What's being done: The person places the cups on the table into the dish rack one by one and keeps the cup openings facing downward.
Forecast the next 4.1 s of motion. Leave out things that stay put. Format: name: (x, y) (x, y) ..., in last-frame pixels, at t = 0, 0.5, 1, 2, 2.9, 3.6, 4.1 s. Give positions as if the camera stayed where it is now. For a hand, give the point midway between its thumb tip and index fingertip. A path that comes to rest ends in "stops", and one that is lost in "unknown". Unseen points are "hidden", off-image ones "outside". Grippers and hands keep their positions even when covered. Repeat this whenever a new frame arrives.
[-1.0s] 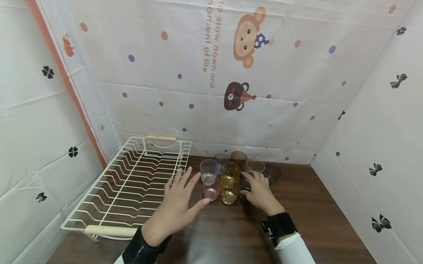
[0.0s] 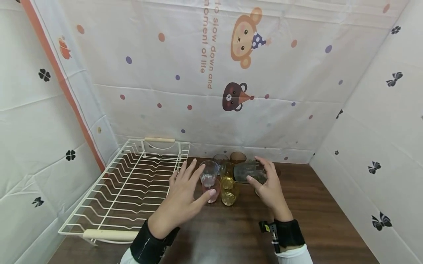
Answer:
dark gray glass cup: (249, 172) (241, 168) (234, 167) (211, 181) (210, 179) (191, 171) (173, 148)
left hand: (210, 180) (207, 178) (206, 176) (214, 174) (214, 176) (194, 162) (174, 138)
right hand: (253, 167) (250, 163) (248, 163) (223, 177) (223, 173) (240, 166) (237, 169)

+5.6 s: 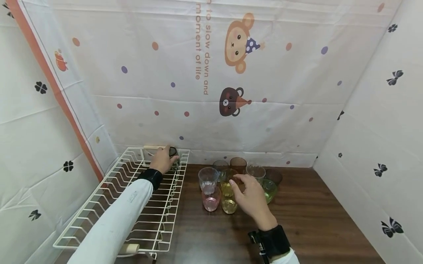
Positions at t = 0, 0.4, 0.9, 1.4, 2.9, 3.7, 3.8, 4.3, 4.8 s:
pale yellow glass cup: (229, 202) (229, 202) (229, 202) (229, 204) (232, 210) (231, 205) (230, 200) (224, 189) (229, 181)
left hand: (174, 151) (174, 152) (174, 152) (173, 152) (194, 159) (204, 172) stops
right hand: (233, 180) (233, 182) (234, 188) (229, 197) (235, 195) (237, 191) (236, 189) (237, 182) (245, 177)

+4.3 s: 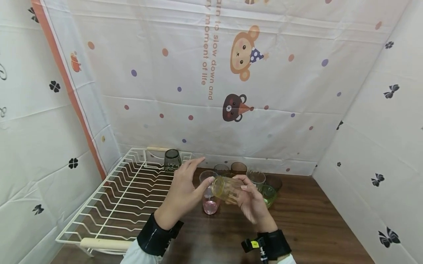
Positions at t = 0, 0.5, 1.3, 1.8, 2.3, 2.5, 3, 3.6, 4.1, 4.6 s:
pale yellow glass cup: (227, 189) (233, 182) (229, 183) (224, 186) (220, 190) (219, 191) (219, 190) (213, 187) (209, 183) (190, 182)
left hand: (211, 170) (209, 172) (210, 172) (213, 174) (228, 185) (229, 186) (230, 189) (218, 182) (213, 177) (194, 175)
right hand: (239, 184) (246, 180) (241, 181) (236, 182) (230, 183) (229, 184) (229, 182) (225, 181) (234, 177) (240, 176)

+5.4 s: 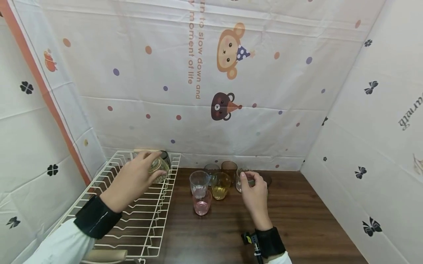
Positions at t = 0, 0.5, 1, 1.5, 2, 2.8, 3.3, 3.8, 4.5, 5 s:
pale yellow glass cup: (159, 169) (153, 175) (155, 179) (158, 178) stops
left hand: (162, 163) (157, 172) (158, 180) (163, 177) (163, 173) (163, 174) (164, 171) (178, 176) (200, 176) (210, 182)
right hand: (245, 174) (253, 176) (254, 176) (254, 176) (254, 176) (259, 176) (263, 179) (258, 183) (258, 188) (259, 188)

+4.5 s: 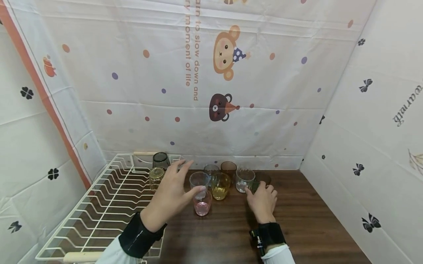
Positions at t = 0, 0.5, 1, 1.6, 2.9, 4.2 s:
green glass cup: (254, 194) (254, 194) (254, 194) (253, 196) (240, 180) (229, 181)
left hand: (199, 176) (208, 182) (210, 179) (204, 179) (201, 177) (205, 180)
right hand: (257, 187) (258, 188) (256, 191) (255, 190) (250, 179) (241, 175)

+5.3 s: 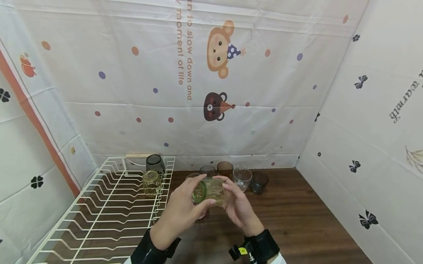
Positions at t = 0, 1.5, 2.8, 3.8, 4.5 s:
green glass cup: (209, 192) (151, 189) (148, 197) stops
left hand: (212, 189) (152, 186) (149, 192) (152, 194) (153, 194)
right hand: (219, 181) (239, 172) (243, 171) (237, 174) (230, 178)

